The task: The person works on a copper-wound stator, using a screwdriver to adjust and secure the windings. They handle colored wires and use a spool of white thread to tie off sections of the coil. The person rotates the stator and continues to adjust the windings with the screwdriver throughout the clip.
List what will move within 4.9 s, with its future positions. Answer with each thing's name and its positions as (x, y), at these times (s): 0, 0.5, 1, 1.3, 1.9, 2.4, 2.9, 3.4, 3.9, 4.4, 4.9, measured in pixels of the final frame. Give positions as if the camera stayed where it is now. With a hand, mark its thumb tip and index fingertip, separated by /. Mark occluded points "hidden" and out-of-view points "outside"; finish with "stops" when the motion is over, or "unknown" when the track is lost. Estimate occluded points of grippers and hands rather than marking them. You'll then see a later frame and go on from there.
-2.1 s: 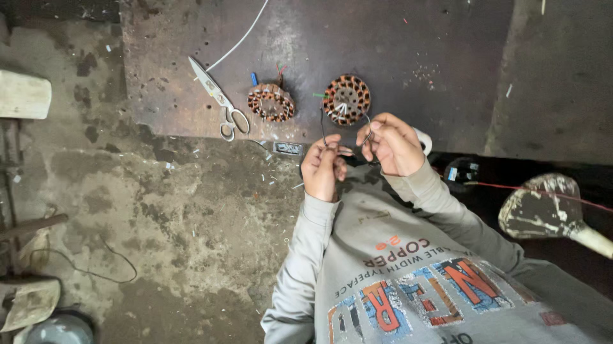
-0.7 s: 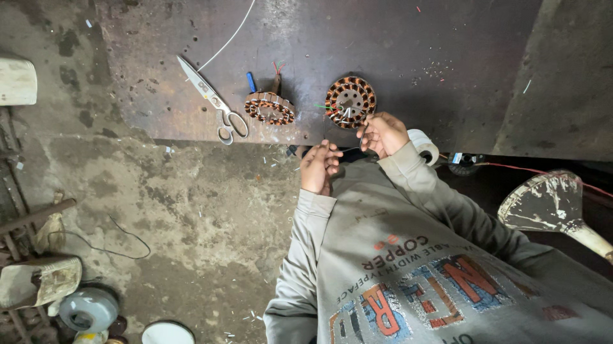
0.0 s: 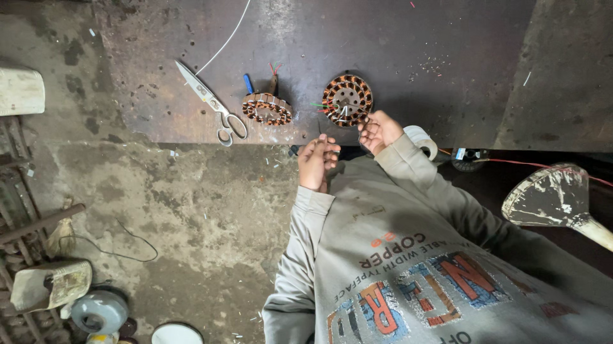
thin black electrical cable: (349, 147) (345, 148) (335, 150) (335, 148) (333, 147) (332, 146) (330, 144) (329, 144) (331, 150) (351, 137) (330, 133)
left hand: (322, 136)/(332, 141) (315, 140)/(324, 143) (314, 126)/(322, 131) (315, 128)/(321, 130) (313, 132)/(320, 136) (312, 135)/(319, 138) (308, 127)/(315, 131) (307, 126)/(315, 130) (304, 140)/(311, 139) (333, 142)/(337, 139) (306, 121)/(314, 124)
right hand: (369, 113)/(365, 119) (366, 117)/(363, 121) (348, 133)/(346, 131) (345, 124)/(344, 128) (347, 123)/(346, 127) (346, 124)/(343, 126) (346, 126)/(345, 127) (343, 127)/(342, 128) (346, 129)/(344, 133) (365, 112)/(362, 116) (348, 114)/(347, 118)

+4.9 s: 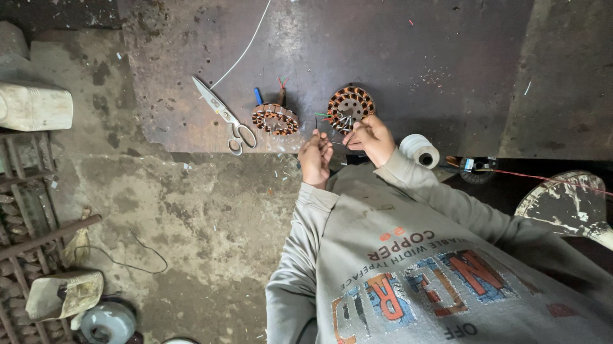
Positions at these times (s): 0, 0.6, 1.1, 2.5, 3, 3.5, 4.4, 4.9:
copper-wound stator with long red and green leads: (351, 110) (351, 110) (351, 110) (351, 110) (351, 110) (351, 110) (424, 154) (477, 196)
thin black electrical cable: (338, 143) (346, 155) (363, 248) outside outside stops
left hand: (315, 131)/(323, 134) (319, 151)/(321, 148) (383, 164)/(367, 142) (389, 147)/(388, 144) (377, 147)/(374, 145) (356, 103)/(350, 101) (384, 150)/(364, 123) (444, 209)/(442, 138)
right hand: (354, 122)/(354, 126) (367, 121)/(365, 124) (397, 127)/(390, 129) outside/(581, 13) (584, 29)/(605, 32) (419, 102)/(423, 90) (432, 146)/(430, 134) (546, 202)/(586, 186)

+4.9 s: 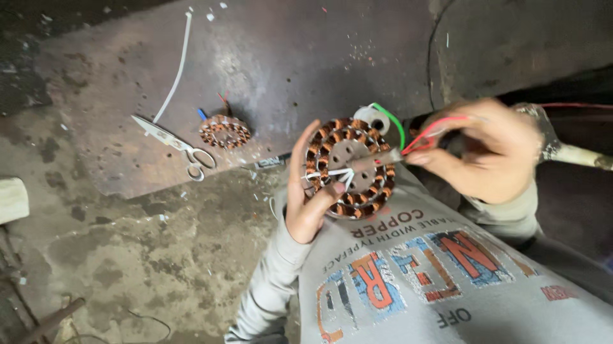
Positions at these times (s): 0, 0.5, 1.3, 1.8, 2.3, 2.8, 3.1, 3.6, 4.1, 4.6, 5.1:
left hand: (336, 190)/(313, 121) (343, 181)/(315, 123) (353, 176)/(324, 118) (346, 185)/(328, 125) (338, 174)/(332, 147) (337, 186)/(337, 164) (339, 189)/(341, 169) (352, 180)/(345, 167) (343, 168)/(346, 158) (346, 183)/(346, 174) (342, 166)/(350, 165)
right hand: (412, 153)/(434, 125) (462, 148)/(482, 132) (448, 150)/(466, 140) (445, 161)/(448, 151) (416, 153)/(421, 138) (417, 145)/(421, 130) (423, 147)/(422, 131) (418, 152)/(424, 136) (416, 159)/(421, 143) (419, 164)/(429, 145) (425, 163)/(430, 145)

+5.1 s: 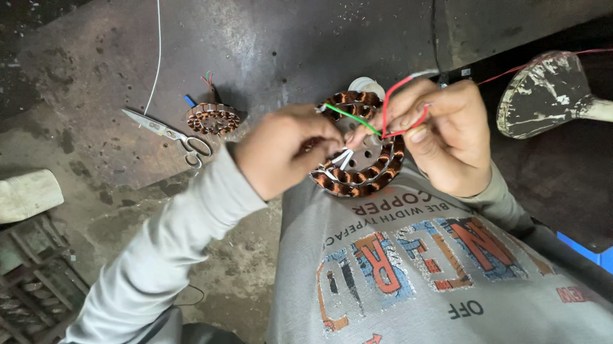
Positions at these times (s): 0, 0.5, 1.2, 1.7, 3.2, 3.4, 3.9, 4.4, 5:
copper-wound stator with long red and green leads: (356, 144) (356, 143) (360, 141) (364, 141) (372, 138) stops
left hand: (329, 144)/(337, 141) (311, 137)/(318, 129) (323, 142)/(329, 138) (344, 157)/(336, 146) (346, 165)/(343, 150) (346, 160)/(343, 147) (347, 169)/(344, 144) (350, 159)/(346, 141) (353, 155)/(349, 120)
right hand: (417, 136)/(423, 114) (415, 137)/(426, 116) (420, 146)/(433, 118) (420, 142)/(430, 124) (422, 143)/(425, 125) (426, 147)/(433, 127) (418, 151)/(420, 137) (421, 146)/(429, 131) (448, 219)/(430, 206)

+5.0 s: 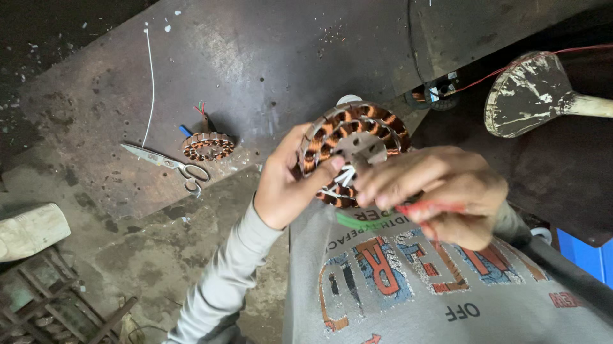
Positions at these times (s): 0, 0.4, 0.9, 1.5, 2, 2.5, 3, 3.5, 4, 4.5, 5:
copper-wound stator with long red and green leads: (354, 153) (360, 162) (357, 165) (355, 165) (354, 163) (369, 156) (371, 160) (370, 160) (373, 166) (368, 158) (365, 156)
left hand: (342, 166)/(335, 134) (338, 184)/(338, 149) (334, 185)/(327, 162) (335, 183)/(329, 164) (339, 179)/(314, 145) (352, 174)/(359, 152) (352, 176)/(357, 156) (358, 178)/(360, 162) (363, 196)/(360, 172) (361, 188)/(351, 168) (353, 184)/(341, 172)
right hand: (430, 224)/(411, 212) (395, 119)/(369, 107) (385, 157)/(382, 118) (387, 158)/(381, 151) (392, 162)/(381, 152) (405, 158)/(416, 142) (404, 162)/(417, 142) (408, 161)/(419, 142) (420, 177)/(422, 157) (398, 164)/(403, 156) (390, 166)/(377, 147)

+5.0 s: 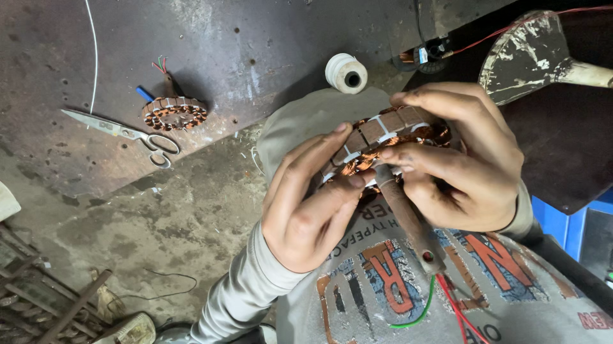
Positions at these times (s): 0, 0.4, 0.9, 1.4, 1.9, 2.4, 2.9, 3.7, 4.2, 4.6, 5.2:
copper-wound stator with long red and green leads: (383, 153) (383, 153) (374, 151) (373, 149) (292, 192) (257, 227) (241, 222) (247, 206) (234, 205) (227, 204) (228, 208)
blue-handled screwdriver: (146, 95) (146, 95) (146, 95) (146, 95) (146, 95) (190, 90) (204, 104) (292, 198) (302, 174) (258, 131) (210, 113)
left hand: (365, 186)/(355, 176) (356, 188)/(322, 150) (346, 186)/(320, 134) (360, 170)/(344, 127) (282, 213)/(266, 194) (250, 248)/(247, 237) (235, 237)/(221, 221) (245, 221)/(226, 199) (237, 220)/(215, 198) (231, 221)/(211, 201) (234, 230)/(208, 206)
right hand: (410, 162)/(401, 143) (409, 149)/(408, 133) (403, 136)/(423, 111) (403, 119)/(434, 66) (162, 61)/(186, 63) (177, 90)/(181, 70) unknown

